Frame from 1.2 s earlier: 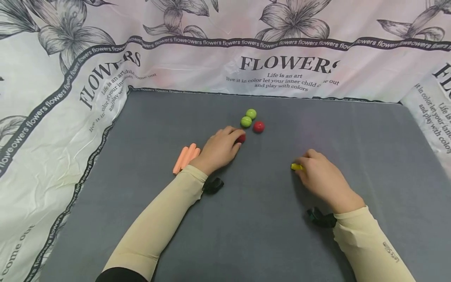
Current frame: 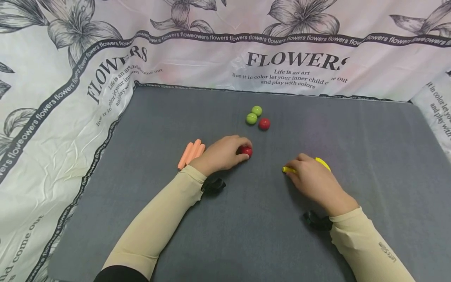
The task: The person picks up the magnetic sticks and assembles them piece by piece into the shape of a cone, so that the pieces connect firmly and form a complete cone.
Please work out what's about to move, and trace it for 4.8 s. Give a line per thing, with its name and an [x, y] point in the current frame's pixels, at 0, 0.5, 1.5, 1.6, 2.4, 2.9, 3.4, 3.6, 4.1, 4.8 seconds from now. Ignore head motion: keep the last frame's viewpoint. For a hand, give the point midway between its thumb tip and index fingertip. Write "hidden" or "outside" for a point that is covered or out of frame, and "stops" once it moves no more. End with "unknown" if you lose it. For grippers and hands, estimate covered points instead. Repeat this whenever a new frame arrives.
red magnetic ball: [246, 152] [258, 168] [263, 171] [263, 171] [262, 173] [264, 176] [266, 179] [266, 180] [266, 181] [263, 182]
yellow curved magnetic stick: [290, 170] [283, 174] [274, 185] [273, 188] [255, 192] [255, 185] [255, 178] [255, 177] [255, 179] [253, 181]
yellow curved magnetic stick: hidden [317, 167] [317, 167] [317, 167] [317, 167] [317, 167] [315, 164] [312, 166] [295, 173] [277, 176]
left hand: [254, 154] [264, 170] [268, 171] [267, 171] [269, 173] [270, 179] [268, 180] [268, 180] [268, 182] [265, 184]
right hand: [289, 172] [282, 175] [274, 179] [273, 180] [269, 186] [300, 165] [312, 163] [309, 165] [291, 165] [282, 169]

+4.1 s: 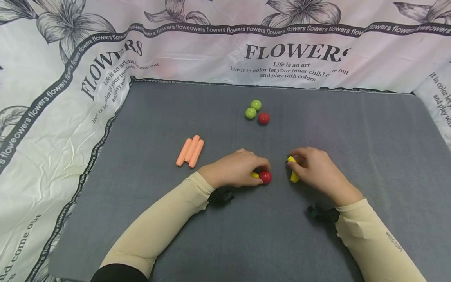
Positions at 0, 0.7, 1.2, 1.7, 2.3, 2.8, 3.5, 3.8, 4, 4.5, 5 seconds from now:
red magnetic ball: [266, 177] [263, 179] [253, 179] [244, 180] [242, 180] [243, 179] [243, 181] hidden hidden hidden hidden
red magnetic ball: [264, 118] [264, 118] [264, 118] [264, 118] [263, 126] [268, 151] [272, 168] [268, 174] [272, 179] stops
yellow curved magnetic stick: [254, 175] [253, 177] [240, 167] [228, 158] [228, 157] [229, 156] [228, 157] [227, 159] [235, 154] [240, 153] [240, 153]
yellow curved magnetic stick: [295, 169] [277, 172] [266, 176] [260, 176] [258, 178] [261, 177] [258, 182] [255, 186] stops
yellow curved magnetic stick: [325, 161] [325, 161] [325, 161] [325, 161] [325, 161] [325, 161] [325, 161] [325, 161] [325, 161] [325, 162] [298, 164]
left hand: [268, 178] [264, 180] [263, 183] [257, 182] [255, 182] [256, 182] [256, 184] [259, 188] stops
right hand: [291, 161] [282, 164] [275, 169] [269, 132] [261, 128] [268, 154] [273, 171] [271, 175] [281, 164] [320, 154] [294, 156]

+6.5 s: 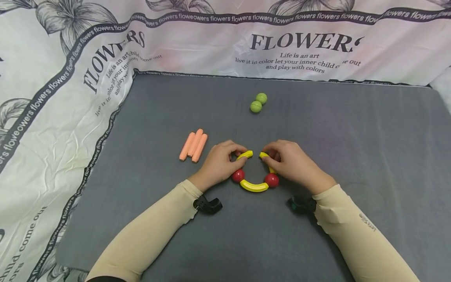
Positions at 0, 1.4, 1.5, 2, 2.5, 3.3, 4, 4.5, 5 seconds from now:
red magnetic ball: [238, 175] [225, 180] stops
red magnetic ball: [272, 180] [264, 185] stops
green magnetic ball: [256, 107] [250, 127] [248, 134] [245, 151] [246, 156] stops
yellow curved magnetic stick: [244, 156] [235, 157] [235, 158] [233, 158] [236, 157] [233, 163] stops
yellow curved magnetic stick: [254, 187] [244, 192] stops
peach straight magnetic stick: [199, 148] [199, 148] [199, 148] [199, 148] [199, 148] [214, 147] [228, 147] [248, 151] [248, 152]
left hand: [250, 155] [248, 156] [248, 156] [247, 156] [248, 155] [204, 140] [235, 147] [253, 152] [247, 161]
right hand: [266, 156] [256, 128] [255, 135] [255, 151] [260, 156] [268, 163] [263, 165] stops

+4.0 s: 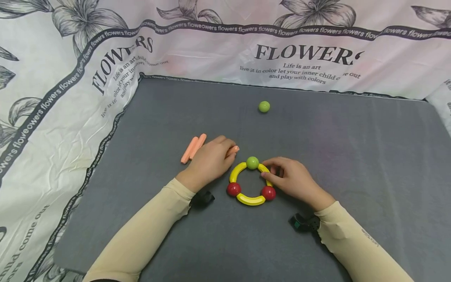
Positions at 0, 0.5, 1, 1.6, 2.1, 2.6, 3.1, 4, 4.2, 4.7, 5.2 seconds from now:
red magnetic ball: [233, 189] [233, 189] [233, 189] [230, 183] [227, 178] [229, 176] [231, 170] [232, 166] [234, 159] [241, 154] [253, 150]
red magnetic ball: [268, 193] [268, 193] [268, 193] [251, 205] [251, 204] [255, 201] [252, 198] [246, 196] [238, 191] [224, 179] [229, 166]
green magnetic ball: [252, 163] [252, 163] [252, 163] [260, 173] [260, 171] [261, 168] [263, 167] [266, 170] [265, 172] [258, 182] [258, 181]
yellow curved magnetic stick: [237, 170] [237, 169] [238, 168] [247, 168] [241, 167] [243, 165] [246, 162] [250, 161] [251, 159] [254, 162] [262, 160]
yellow curved magnetic stick: [250, 201] [250, 201] [250, 201] [232, 198] [232, 197] [236, 195] [234, 189] [232, 187] [228, 178] [226, 164] [240, 151]
yellow curved magnetic stick: [266, 173] [266, 174] [266, 174] [263, 193] [263, 191] [266, 188] [266, 187] [262, 189] [255, 191] [240, 190] [238, 181]
peach straight magnetic stick: [231, 151] [251, 156] [252, 157] [260, 164] [263, 163] [266, 159] [268, 157] [270, 161] [269, 163] [262, 173] [263, 172]
peach straight magnetic stick: [198, 146] [198, 146] [198, 146] [198, 146] [208, 148] [219, 149] [234, 152] [237, 155] [240, 150] [247, 147] [259, 144]
peach straight magnetic stick: [190, 150] [190, 150] [190, 150] [190, 150] [190, 150] [190, 150] [190, 150] [190, 150] [190, 150] [190, 150] [187, 138]
left hand: [239, 152] [257, 157] [250, 165] [250, 167] [208, 143] [220, 151] [239, 152] [238, 168] [238, 158] [237, 149] [192, 138]
right hand: [265, 170] [264, 170] [264, 170] [262, 173] [261, 172] [262, 169] [264, 168] [266, 171] [263, 175] [258, 185] [265, 187]

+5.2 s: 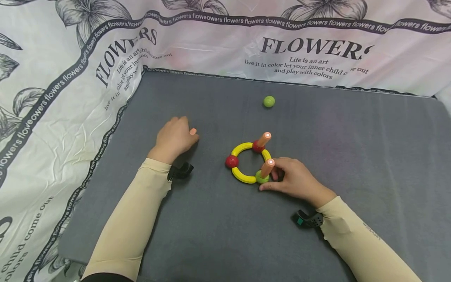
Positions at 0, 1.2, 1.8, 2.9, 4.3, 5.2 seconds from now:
green magnetic ball: [268, 102] [268, 102] [268, 102] [269, 124] [256, 143] [255, 143]
peach straight magnetic stick: [267, 168] [267, 168] [267, 168] [267, 168] [267, 168] [258, 165]
peach straight magnetic stick: [192, 132] [239, 149] [236, 151] stops
left hand: [196, 133] [244, 155] [239, 157] [238, 162] [244, 159] [242, 158]
right hand: [269, 183] [269, 183] [280, 129] [271, 123] [259, 145] [260, 172]

